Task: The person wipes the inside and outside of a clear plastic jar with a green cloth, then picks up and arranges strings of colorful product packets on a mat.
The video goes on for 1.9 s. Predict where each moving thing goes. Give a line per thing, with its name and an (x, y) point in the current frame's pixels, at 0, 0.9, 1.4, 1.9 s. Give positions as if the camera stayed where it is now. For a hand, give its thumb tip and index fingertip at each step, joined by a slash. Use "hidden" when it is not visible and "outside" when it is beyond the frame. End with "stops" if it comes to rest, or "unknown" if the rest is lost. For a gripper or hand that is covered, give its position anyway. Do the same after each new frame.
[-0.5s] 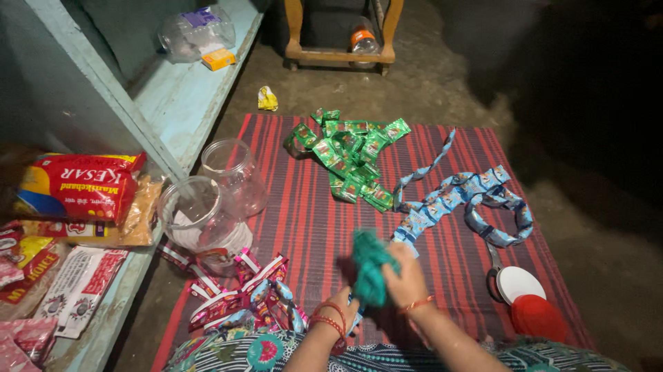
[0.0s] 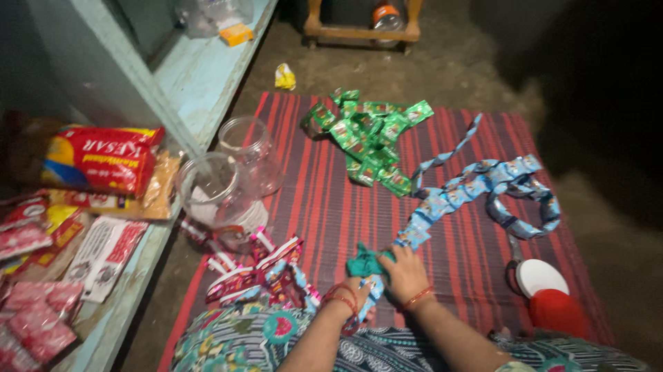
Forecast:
green cloth: (367, 262) (351, 272) (376, 242) (362, 256)
string of blue packets: (456, 193) (435, 204) stops
left hand: (368, 286)/(374, 294) (368, 290)/(356, 287) stops
right hand: (383, 275)/(378, 258) (367, 282)/(361, 267) (393, 255)/(389, 236) (378, 264)/(373, 248)

